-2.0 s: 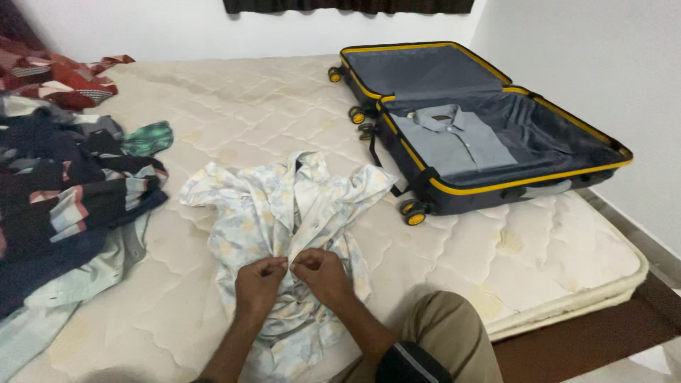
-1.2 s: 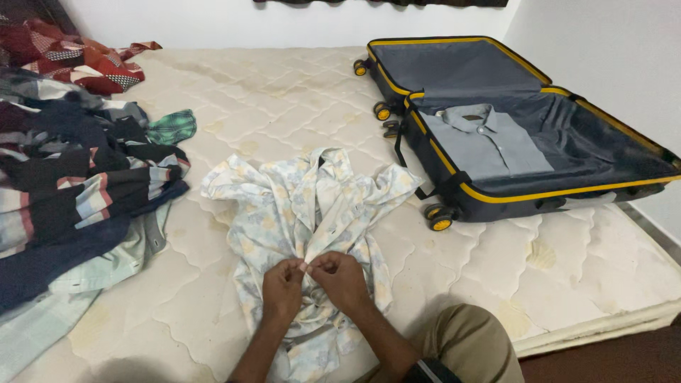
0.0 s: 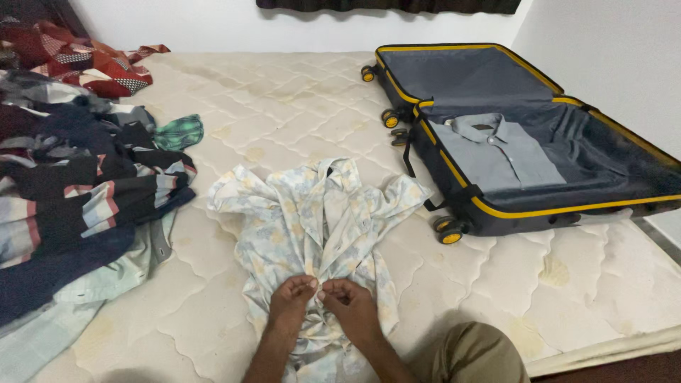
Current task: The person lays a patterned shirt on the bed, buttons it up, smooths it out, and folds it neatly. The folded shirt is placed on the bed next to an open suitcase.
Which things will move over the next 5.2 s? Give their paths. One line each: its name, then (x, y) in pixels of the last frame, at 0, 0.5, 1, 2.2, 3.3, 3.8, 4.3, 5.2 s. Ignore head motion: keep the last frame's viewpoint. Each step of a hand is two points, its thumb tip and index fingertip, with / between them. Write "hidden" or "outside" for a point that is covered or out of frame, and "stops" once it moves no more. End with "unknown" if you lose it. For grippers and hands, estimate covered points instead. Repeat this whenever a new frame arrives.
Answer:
left hand: (314, 284)/(313, 281) (317, 286)/(315, 285) (316, 282)/(314, 289) (320, 293)/(308, 300) (327, 305)/(329, 286) (321, 263)/(319, 253) (331, 256)/(320, 257) (348, 271)/(347, 265)
right hand: (321, 296)/(322, 290) (322, 302)/(325, 293) (327, 297)/(325, 297) (333, 297)/(329, 296) (334, 277)/(343, 276) (343, 269)/(346, 275) (343, 276)/(348, 282) (345, 277)/(344, 276)

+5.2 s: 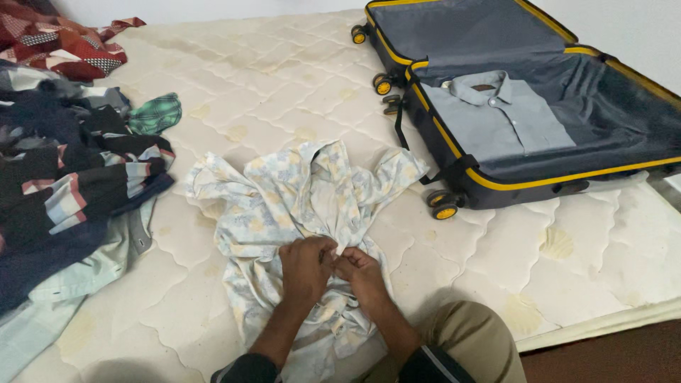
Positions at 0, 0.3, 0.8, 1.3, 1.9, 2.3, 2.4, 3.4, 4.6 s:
left hand: (335, 254)/(334, 249) (330, 255)/(330, 251) (332, 255)/(327, 249) (329, 252)/(325, 250) (326, 257)/(318, 253) (320, 228)/(308, 241) (314, 221)/(303, 234) (328, 246)/(322, 246) (310, 244)/(315, 244)
right hand: (334, 260)/(333, 259) (335, 257)/(333, 258) (338, 261)/(333, 259) (332, 264)/(333, 258) (337, 256)/(335, 258) (341, 248)/(335, 249) (342, 242)/(339, 248) (343, 240)/(344, 240) (326, 246)/(330, 254)

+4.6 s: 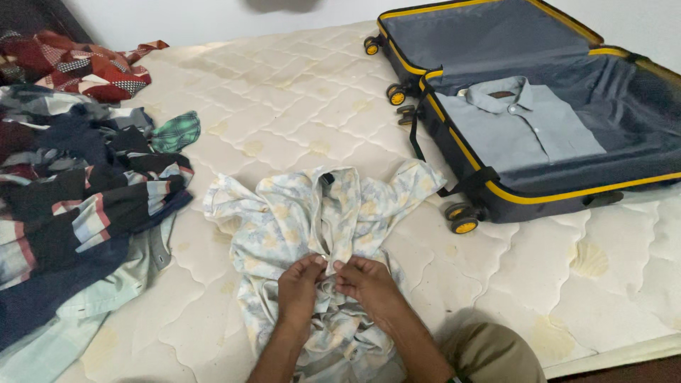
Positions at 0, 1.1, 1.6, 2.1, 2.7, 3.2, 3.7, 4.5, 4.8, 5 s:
white floral patterned shirt: (321, 277) (322, 278) (322, 278) (320, 279) (320, 278) (330, 271) (326, 269) (291, 173) (241, 49) (238, 51)
left hand: (321, 261)/(326, 261) (325, 263)/(326, 263) (337, 273)/(333, 273) (330, 267)/(332, 279) (329, 271)/(323, 265) (283, 222)/(288, 202) (299, 215)/(282, 190) outside outside outside
right hand: (338, 264)/(342, 273) (343, 268)/(338, 268) (344, 274)/(341, 272) (341, 276)/(337, 275) (343, 273)/(339, 275) (368, 237)/(370, 230) (375, 187)/(378, 177) outside outside outside

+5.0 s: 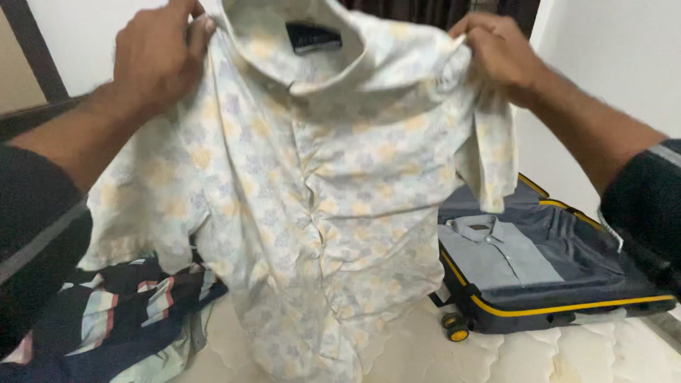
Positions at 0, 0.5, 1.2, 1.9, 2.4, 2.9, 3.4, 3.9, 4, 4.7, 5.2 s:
white floral patterned shirt: (317, 202) (353, 176) (323, 275) (324, 253) (317, 263) (319, 235) (326, 182) (313, 212) (313, 227) (306, 232) (322, 163)
left hand: (208, 24)/(195, 23) (190, 37)/(189, 20) (182, 122)/(193, 120) (237, 99)/(214, 89) (229, 116)/(225, 112) (228, 70)/(218, 72) outside/(222, 4) (228, 27)/(220, 34) (232, 47)/(226, 49) (228, 65)/(213, 75) outside
right hand: (455, 40)/(446, 41) (463, 36)/(474, 36) (412, 106)/(411, 83) (382, 89)/(394, 69) (374, 108)/(375, 110) (378, 83)/(389, 89) outside (398, 42)/(404, 44) (393, 51)/(399, 58) (383, 56)/(392, 55) outside

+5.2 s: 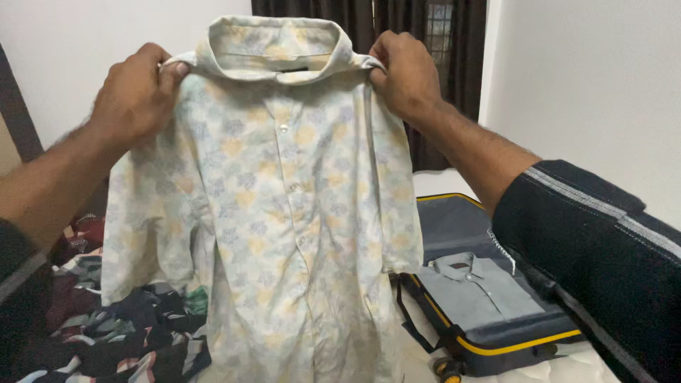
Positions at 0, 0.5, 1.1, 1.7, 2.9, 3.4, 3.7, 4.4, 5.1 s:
white floral patterned shirt: (296, 223) (298, 246) (300, 319) (301, 324) (314, 349) (307, 357) (308, 359) (305, 382) outside
left hand: (186, 80)/(177, 90) (188, 143)/(162, 120) (167, 174)/(163, 184) (182, 252)/(163, 252) outside/(288, 368) outside outside outside outside
right hand: (372, 80)/(376, 69) (392, 75)/(393, 81) (390, 197)/(389, 171) (392, 227)/(399, 229) (346, 382)/(352, 355) outside outside outside outside

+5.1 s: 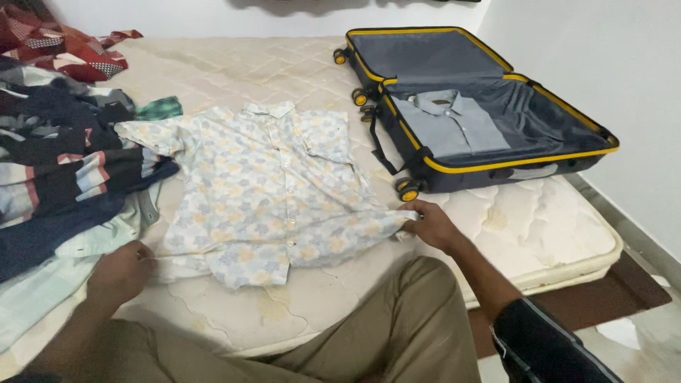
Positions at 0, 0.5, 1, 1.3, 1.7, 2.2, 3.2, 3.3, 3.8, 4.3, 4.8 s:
white floral patterned shirt: (277, 191) (280, 199) (278, 206) (277, 211) (275, 214) (280, 212) (268, 187) (272, 184) (279, 177) (282, 190) (281, 186)
left hand: (152, 263)/(147, 259) (128, 269)/(128, 262) (128, 291)/(129, 285) (120, 321)/(126, 310) (138, 309)/(133, 300) (287, 250)/(265, 216) (315, 206)/(289, 177) (314, 189)/(289, 161) (309, 195)/(285, 165) (304, 204)/(282, 183) (252, 150)/(226, 127)
right hand: (402, 226)/(400, 214) (418, 212)/(410, 205) (420, 240)/(420, 225) (441, 240)/(435, 228) (444, 260)/(438, 254) (321, 253)/(325, 214) (325, 177)/(318, 168) (326, 171)/(320, 166) (333, 144)/(342, 118) (344, 142)/(359, 128) (305, 136)/(320, 114)

